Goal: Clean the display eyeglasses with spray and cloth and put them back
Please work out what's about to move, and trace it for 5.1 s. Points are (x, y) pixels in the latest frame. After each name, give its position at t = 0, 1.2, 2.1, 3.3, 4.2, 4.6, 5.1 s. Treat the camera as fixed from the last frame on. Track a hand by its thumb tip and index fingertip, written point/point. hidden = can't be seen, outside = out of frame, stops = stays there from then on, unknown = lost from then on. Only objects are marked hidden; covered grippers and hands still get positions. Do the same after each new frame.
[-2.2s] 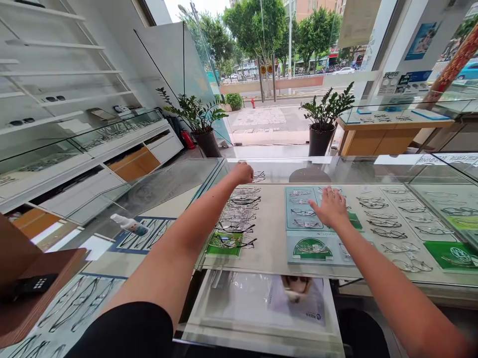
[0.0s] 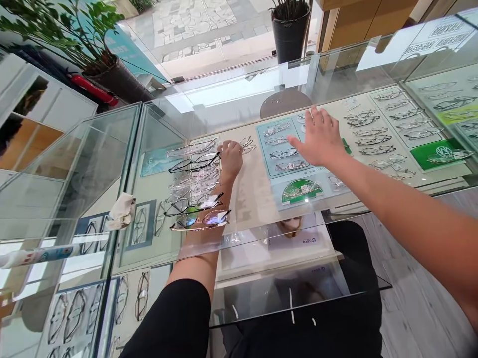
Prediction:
black and pale-rimmed eyeglasses, two pairs: (194, 159) (194, 159) (194, 159) (194, 159) (197, 155) (197, 148) (279, 276)
left hand: (241, 150)/(245, 152) (244, 146)/(243, 146) (243, 150)/(243, 153) (310, 274)/(295, 277) (198, 156)/(196, 158) (195, 148)/(195, 153) (276, 294)/(272, 286)
right hand: (288, 137)/(305, 109) (287, 133)/(303, 108) (288, 131)/(303, 105) (285, 128)/(304, 105) (303, 110)/(302, 111) stops

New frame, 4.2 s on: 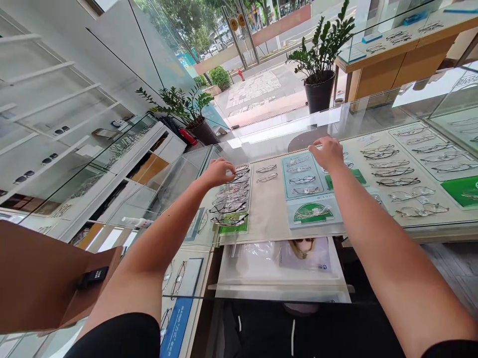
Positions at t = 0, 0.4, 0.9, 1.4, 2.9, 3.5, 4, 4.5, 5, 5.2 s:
black and pale-rimmed eyeglasses, two pairs: (236, 176) (236, 171) (265, 251) (279, 271) (273, 193) stops
left hand: (236, 177)/(235, 178) (235, 172)/(235, 175) (257, 252)/(258, 254) (281, 271)/(278, 277) (269, 197)/(271, 198) (266, 189)/(267, 184) (272, 180)/(262, 175) (268, 189)/(268, 187) stops

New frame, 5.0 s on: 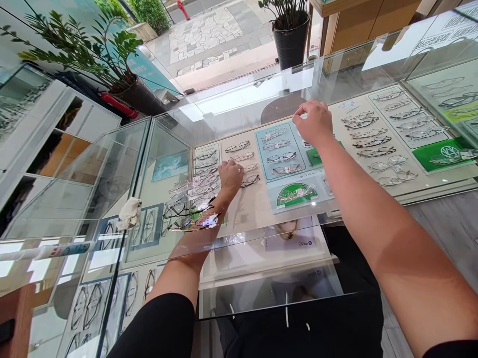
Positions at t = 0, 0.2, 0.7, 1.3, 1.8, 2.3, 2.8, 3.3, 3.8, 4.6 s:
clear-rimmed eyeglasses, two pairs: (192, 189) (192, 189) (192, 189) (192, 189) (197, 192) (193, 189) (234, 243) (276, 256) (246, 192) (255, 198)
left hand: (242, 168)/(244, 171) (242, 169)/(243, 171) (263, 234)/(244, 245) (194, 215)/(183, 215) (194, 195)/(192, 195) (189, 190)/(187, 191) (217, 271)/(214, 271) (264, 268)/(263, 266) (240, 201)/(243, 203) (249, 207)/(250, 208)

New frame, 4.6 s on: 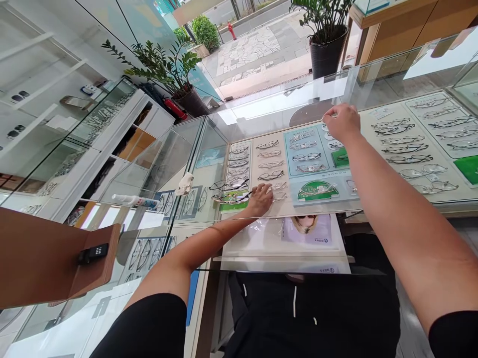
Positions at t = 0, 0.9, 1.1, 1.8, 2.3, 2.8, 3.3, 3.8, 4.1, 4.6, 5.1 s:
dark-rimmed eyeglasses, two pairs: (230, 194) (235, 194) (234, 192) (239, 192) (279, 254) (277, 211) (277, 202) (277, 202) (276, 200) (275, 194) (274, 198)
left hand: (271, 198)/(271, 199) (231, 198)/(229, 197) (229, 196)/(227, 196) (233, 199)/(232, 201) (275, 254)/(273, 258) (275, 213)/(273, 215) (275, 206)/(274, 207) (274, 207)/(273, 209) (274, 202)/(273, 205) (272, 197)/(271, 200) (269, 204)/(269, 206)

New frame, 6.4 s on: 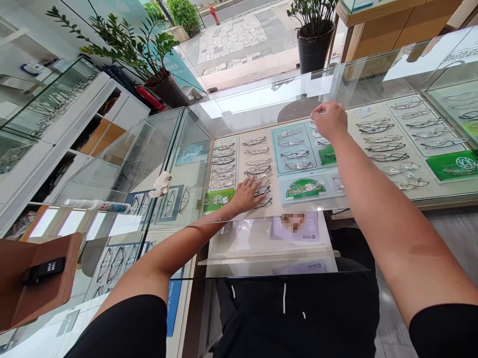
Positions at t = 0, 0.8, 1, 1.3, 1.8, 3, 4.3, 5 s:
left hand: (264, 195)/(261, 182) (264, 196)/(262, 189) (265, 194)/(263, 188) (264, 184)/(260, 177) (265, 180)/(261, 171) (269, 165)/(265, 165) (256, 165)/(258, 165) (260, 176)/(258, 176)

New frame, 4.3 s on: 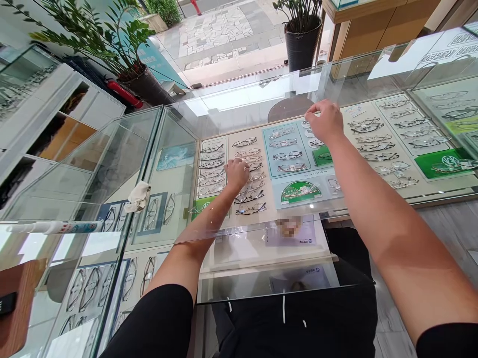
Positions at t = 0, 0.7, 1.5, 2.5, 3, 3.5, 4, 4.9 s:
left hand: (248, 168)/(250, 168) (252, 180)/(251, 179) (249, 189)/(249, 187) (248, 200)/(248, 200) (252, 194)/(251, 196) (252, 208)/(249, 208) (250, 209)/(248, 211) (232, 250)/(232, 247)

